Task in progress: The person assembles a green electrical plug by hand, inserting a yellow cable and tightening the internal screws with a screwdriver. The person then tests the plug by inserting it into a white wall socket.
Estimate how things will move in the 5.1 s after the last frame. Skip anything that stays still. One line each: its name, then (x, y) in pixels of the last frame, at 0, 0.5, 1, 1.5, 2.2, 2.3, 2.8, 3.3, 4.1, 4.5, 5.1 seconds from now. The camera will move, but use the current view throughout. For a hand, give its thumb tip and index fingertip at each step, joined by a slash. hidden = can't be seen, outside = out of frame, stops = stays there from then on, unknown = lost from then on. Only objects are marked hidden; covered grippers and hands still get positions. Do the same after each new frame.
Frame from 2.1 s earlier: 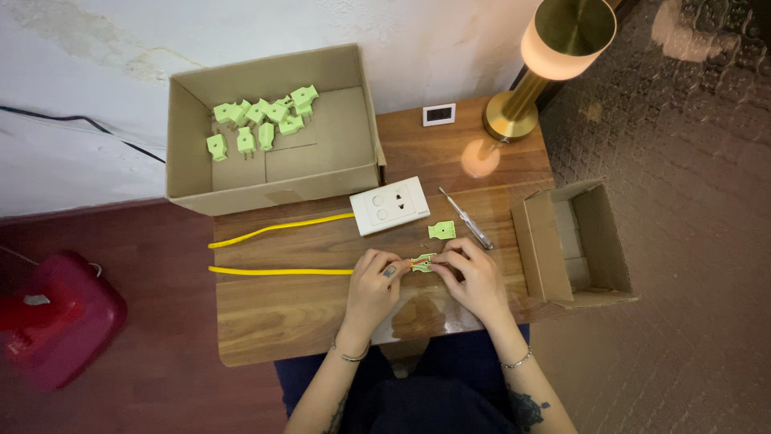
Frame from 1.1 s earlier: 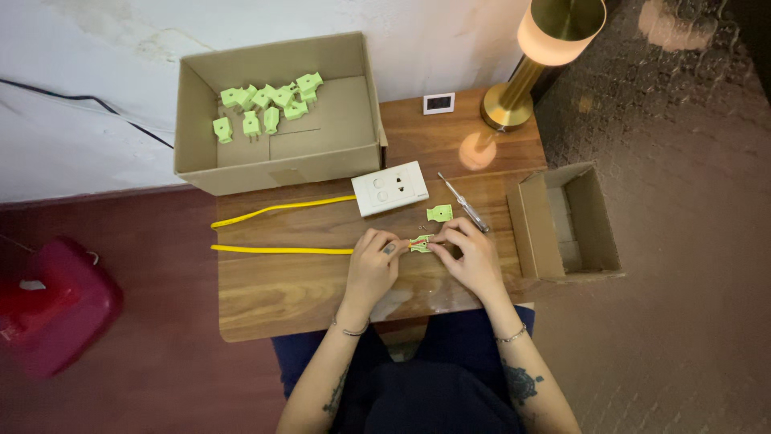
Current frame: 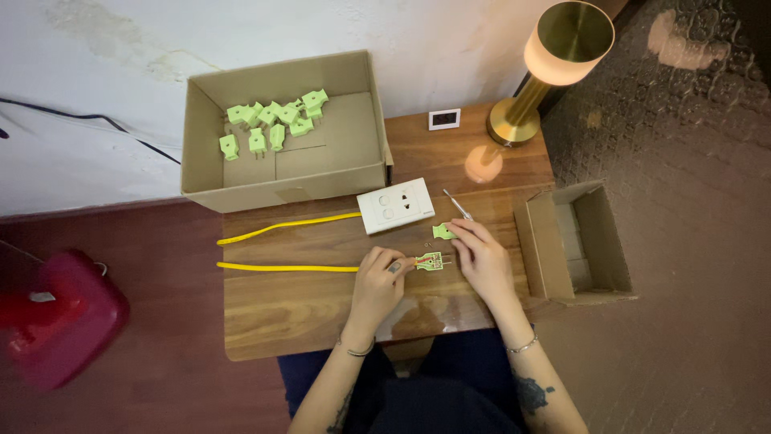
green plug cover: (443, 231) (450, 233) (448, 232) (451, 237) (431, 261) stops
right hand: (454, 240)/(445, 229) (458, 236)/(451, 227) (453, 236)/(452, 224) (449, 247)/(450, 228) (431, 269)/(430, 253) stops

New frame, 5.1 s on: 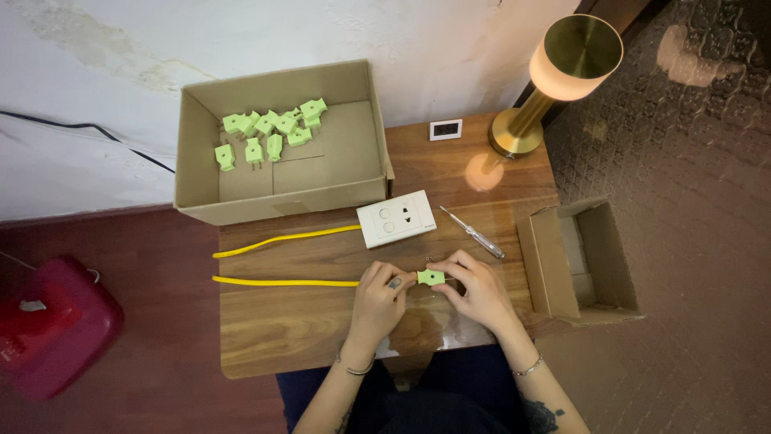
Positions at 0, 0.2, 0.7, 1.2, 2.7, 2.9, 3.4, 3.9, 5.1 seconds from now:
left hand: (412, 279)/(414, 279) (417, 280)/(414, 279) (431, 286)/(429, 274) (432, 281)/(430, 282) (418, 268)/(417, 267) (418, 267)/(420, 261) (420, 266)/(417, 263) (424, 278)/(419, 271) (429, 292)/(429, 282)
right hand: (431, 287)/(429, 268) (432, 290)/(430, 271) (436, 287)/(434, 272) (445, 282)/(445, 280) (436, 285)/(437, 270) stops

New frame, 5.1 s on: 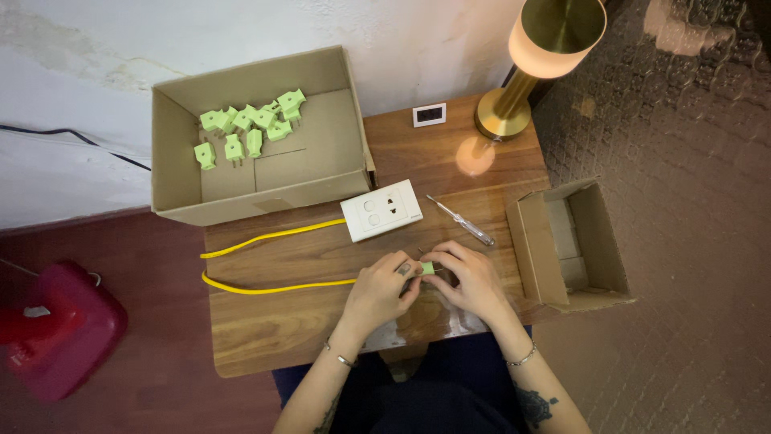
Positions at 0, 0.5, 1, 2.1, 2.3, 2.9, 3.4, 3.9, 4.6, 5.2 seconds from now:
green plug body with prongs: (426, 269) (426, 268) (425, 269) (417, 242) (412, 235) (414, 234) (423, 241) stops
clear-handled screwdriver: (461, 221) (461, 221) (461, 221) (461, 221) (461, 221) (461, 221) (461, 221) (461, 221) (459, 220) (468, 239)
left hand: (416, 285)/(416, 275) (416, 283)/(417, 276) (411, 285)/(417, 276) (416, 254)/(414, 243) (412, 246)/(410, 234) (415, 244)/(413, 232) (424, 253)/(420, 242) (424, 254)/(423, 244) (420, 249)/(420, 240) (419, 248)/(419, 241)
right hand: (424, 277)/(425, 261) (424, 278)/(425, 260) (425, 279)/(423, 261) (437, 257)/(432, 250) (427, 259)/(427, 253) (424, 250)/(424, 249) (431, 247)/(433, 248) (426, 246)/(429, 247) (459, 238)/(463, 223) (472, 252)/(478, 246)

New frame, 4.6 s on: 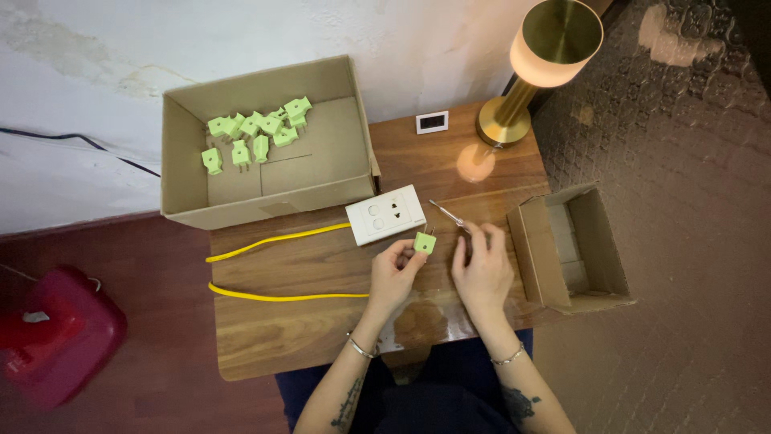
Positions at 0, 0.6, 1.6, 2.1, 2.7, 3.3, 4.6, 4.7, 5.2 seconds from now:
clear-handled screwdriver: (461, 224) (471, 243) (459, 268) stops
right hand: (462, 241)/(466, 227) (475, 255)/(480, 249) (472, 281)/(472, 275) (471, 283)/(473, 270) (469, 282)/(469, 271) (465, 276)/(470, 269) (469, 276)/(473, 250) stops

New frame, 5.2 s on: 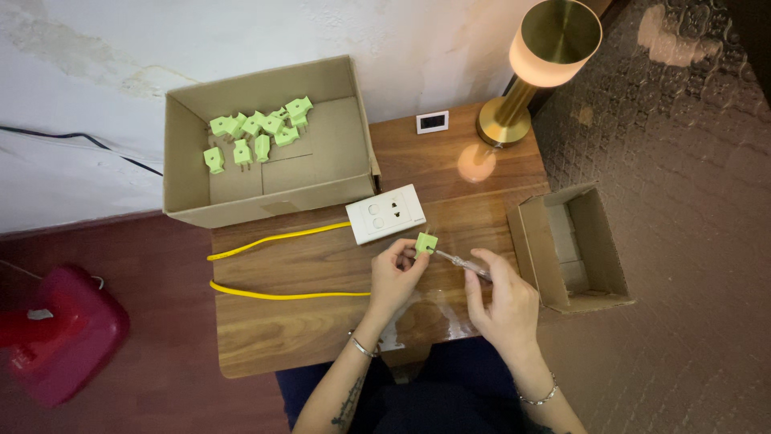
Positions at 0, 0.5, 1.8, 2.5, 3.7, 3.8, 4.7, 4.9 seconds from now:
right hand: (470, 273)/(471, 255) (468, 272)/(470, 261) (468, 279)/(473, 270) (473, 277)/(479, 264) (456, 277)/(469, 270) stops

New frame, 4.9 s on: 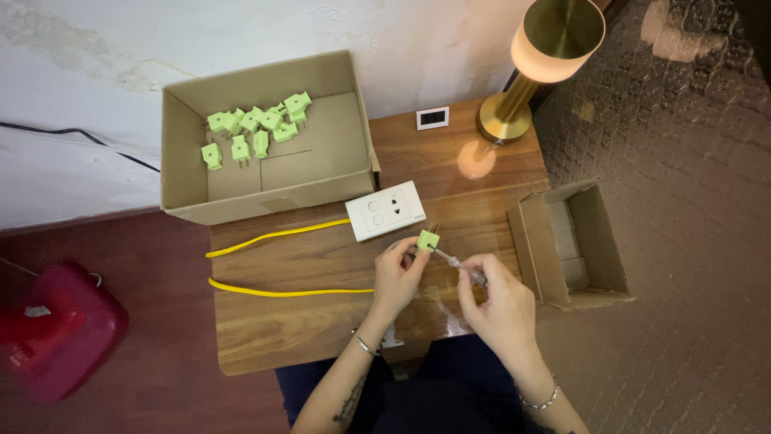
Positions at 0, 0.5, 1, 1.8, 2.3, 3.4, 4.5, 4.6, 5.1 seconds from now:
green plug body with prongs: (428, 241) (426, 240) (427, 241) (426, 240) (425, 239) (430, 243) (427, 243) (431, 239) (410, 210)
yellow cable: (296, 293) (297, 293) (296, 294) (296, 293) (295, 294) (297, 294) (296, 296) (297, 296) (307, 261)
clear-handled screwdriver: (459, 265) (459, 262) (461, 261) (458, 259) (457, 259) (483, 247) (465, 220) stops
left hand: (426, 251)/(426, 242) (423, 250)/(424, 241) (424, 250)/(425, 242) (424, 250)/(424, 241) (423, 249)/(424, 240) (427, 253)/(426, 242) (427, 255)/(425, 245) (428, 255)/(425, 247) (411, 260)/(419, 256)
right hand: (462, 276)/(464, 268) (457, 269)/(465, 270) (456, 274)/(472, 256) (459, 266)/(468, 267) (455, 263)/(468, 268) (483, 255)/(493, 251) (440, 253)/(432, 240) (434, 252)/(422, 241) (407, 215)/(399, 205)

